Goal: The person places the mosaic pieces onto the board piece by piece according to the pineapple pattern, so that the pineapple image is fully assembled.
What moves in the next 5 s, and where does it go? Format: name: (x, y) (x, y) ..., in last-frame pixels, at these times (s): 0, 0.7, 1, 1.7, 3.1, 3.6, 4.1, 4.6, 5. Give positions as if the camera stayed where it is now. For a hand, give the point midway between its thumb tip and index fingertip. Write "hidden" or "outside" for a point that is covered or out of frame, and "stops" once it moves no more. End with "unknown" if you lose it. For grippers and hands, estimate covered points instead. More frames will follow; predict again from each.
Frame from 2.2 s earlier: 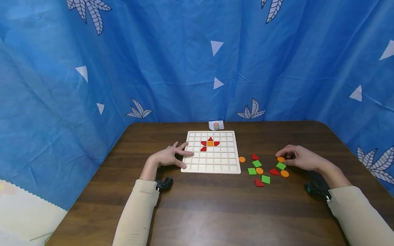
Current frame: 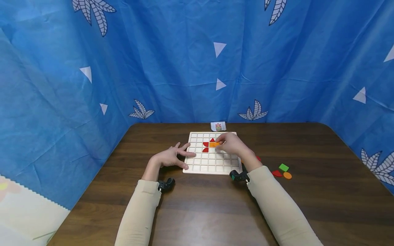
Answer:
red quarter-circle mosaic piece: (259, 158) (259, 158) (259, 158) hidden (253, 158) (249, 160) (252, 159) (254, 156) (253, 156)
right hand: (216, 147) (213, 151) (212, 151) (226, 151) (259, 159) (250, 160) stops

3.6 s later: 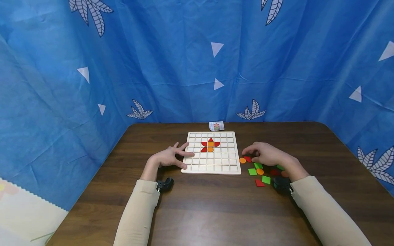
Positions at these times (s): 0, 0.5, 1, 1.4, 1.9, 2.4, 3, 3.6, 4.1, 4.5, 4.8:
red quarter-circle mosaic piece: (247, 159) (250, 158) (252, 156) (251, 155) (241, 148) (223, 146) (218, 148) stops
right hand: (248, 159) (251, 160) (250, 158) (250, 158) (239, 152) (219, 150) (214, 151) (216, 150) (223, 155) (233, 156) (245, 159)

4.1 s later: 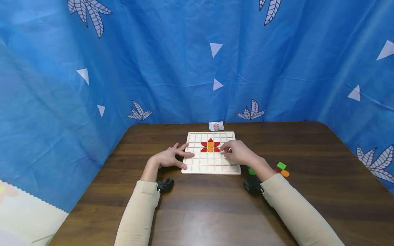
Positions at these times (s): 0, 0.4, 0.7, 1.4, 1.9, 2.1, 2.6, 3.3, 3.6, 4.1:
orange round mosaic piece: (285, 174) hidden hidden hidden (287, 174) (287, 176) (284, 172) (256, 160) (241, 156) (224, 150)
right hand: (223, 155) (233, 156) (245, 159) (271, 169) (284, 177) (286, 179) (282, 175) (254, 163) (238, 159) (222, 153)

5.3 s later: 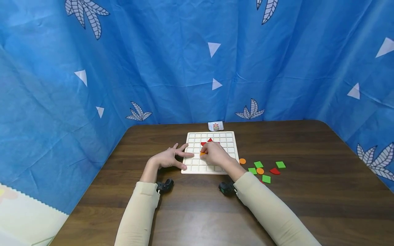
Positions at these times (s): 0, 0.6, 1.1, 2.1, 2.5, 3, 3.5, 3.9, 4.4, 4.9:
green square mosaic piece: (281, 165) (281, 165) (281, 165) (281, 165) (281, 165) (280, 164) (280, 163) (271, 159) (250, 155) (229, 153)
right hand: (201, 156) (205, 158) (219, 160) (257, 162) (274, 164) (283, 167) (284, 166) (273, 161) (253, 157) (230, 155)

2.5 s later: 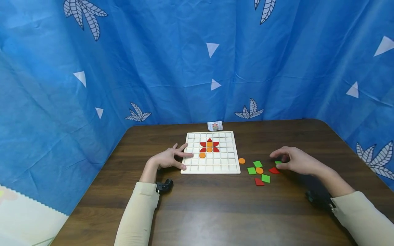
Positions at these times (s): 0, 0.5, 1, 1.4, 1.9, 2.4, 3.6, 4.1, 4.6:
green square mosaic piece: (278, 163) (280, 164) (279, 163) (270, 159) (250, 154) (228, 153) (210, 155) stops
right hand: (274, 163) (282, 166) (283, 165) (273, 161) (252, 156) (230, 155) (212, 156) (213, 155) (215, 158)

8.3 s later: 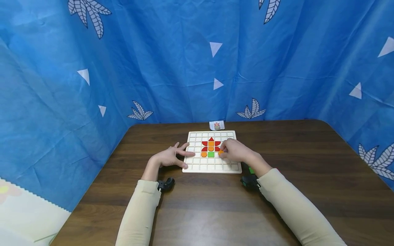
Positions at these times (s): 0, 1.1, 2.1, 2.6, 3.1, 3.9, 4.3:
green square mosaic piece: (260, 164) (260, 164) (260, 164) (259, 164) (255, 159) (224, 155) (209, 159)
right hand: (221, 156) (224, 155) (256, 163) (261, 166) (255, 161) (224, 156) (208, 160)

